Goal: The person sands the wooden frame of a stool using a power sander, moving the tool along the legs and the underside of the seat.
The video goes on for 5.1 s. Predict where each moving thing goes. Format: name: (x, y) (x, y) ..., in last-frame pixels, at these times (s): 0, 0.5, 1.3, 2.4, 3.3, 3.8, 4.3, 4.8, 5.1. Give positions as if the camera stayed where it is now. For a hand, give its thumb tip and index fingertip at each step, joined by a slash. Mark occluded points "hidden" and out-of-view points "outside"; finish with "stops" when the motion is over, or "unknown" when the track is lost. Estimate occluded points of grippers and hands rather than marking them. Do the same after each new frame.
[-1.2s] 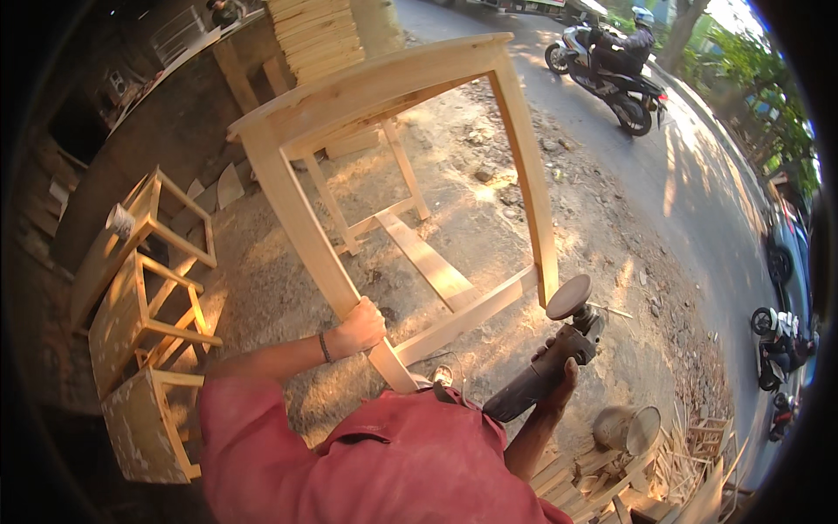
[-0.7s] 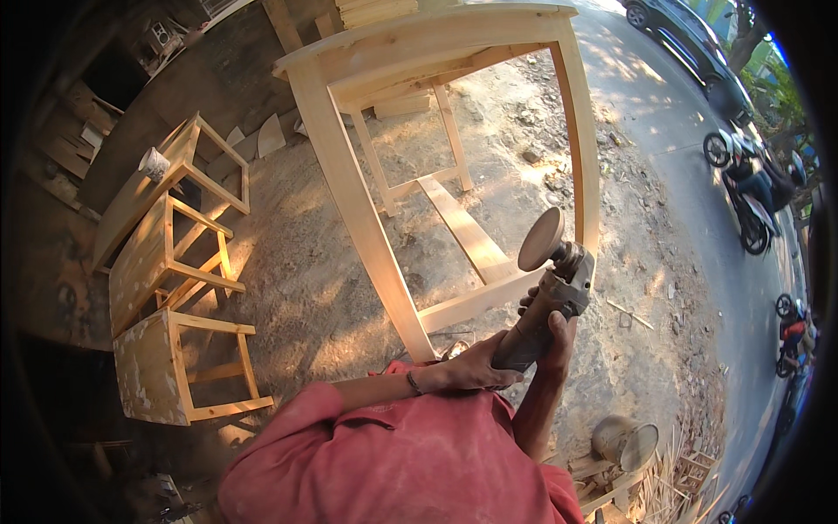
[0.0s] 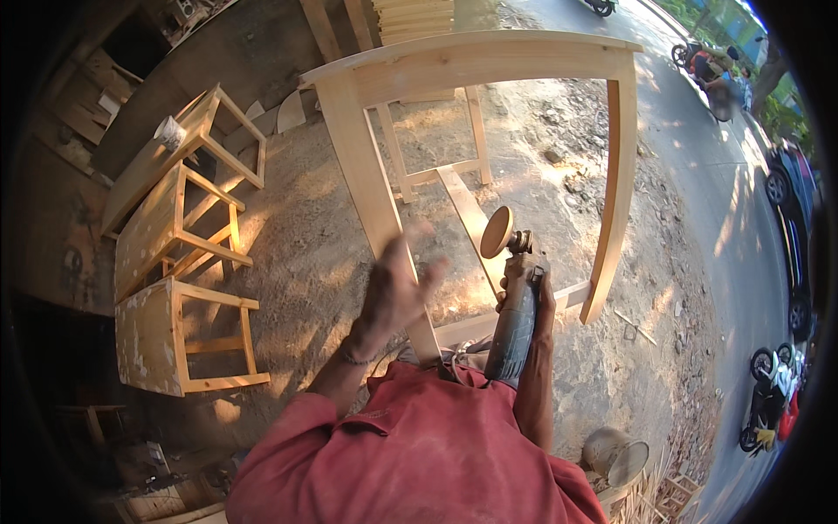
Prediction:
angle grinder with sanding disc: (517, 296) (453, 234) (440, 192) (474, 301) (479, 287) (523, 332) (482, 340) (482, 328) (490, 349)
tall pale wooden stool frame: (471, 177) (497, 152) (496, 148) (484, 153) (481, 160) (478, 163) stops
left hand: (442, 274)/(420, 248) (315, 151)/(296, 140) (318, 158)/(288, 148) (337, 106)/(343, 115) (333, 89)/(343, 101) (307, 51)/(323, 71) (303, 36)/(317, 53) stops
right hand: (549, 269)/(511, 263) (462, 195)/(437, 212) (442, 144)/(414, 164) (462, 267)/(452, 295) (464, 253)/(453, 282) (521, 310)/(497, 309) (468, 309)/(456, 324) (464, 295)/(453, 313) (473, 321)/(465, 335)

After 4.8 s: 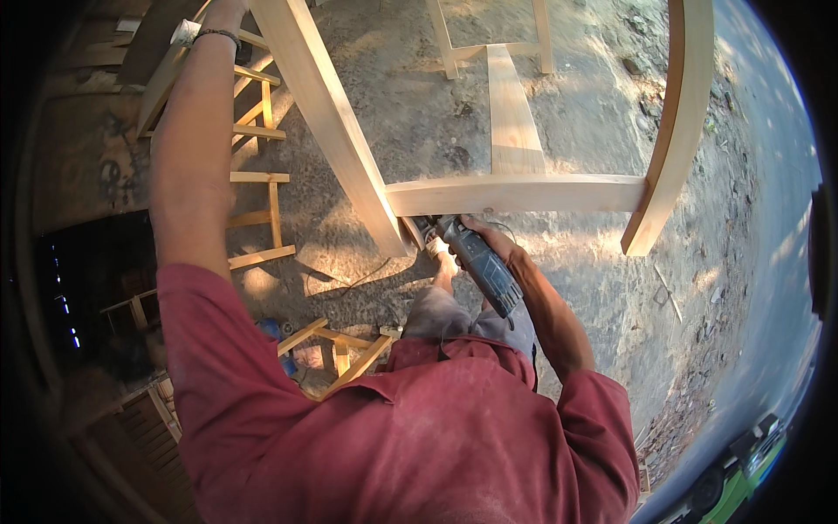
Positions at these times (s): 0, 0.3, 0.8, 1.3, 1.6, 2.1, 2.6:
angle grinder with sanding disc: (477, 262) (484, 285) (595, 313) (647, 182) (626, 119) outside (649, 0)
tall pale wooden stool frame: (500, 63) (497, 58) (493, 39) outside outside outside outside
right hand: (464, 217)/(449, 234) (473, 249)/(462, 260) (614, 326)/(587, 275) (632, 229)/(660, 152) (631, 174)/(617, 94) outside (715, 74)/outside

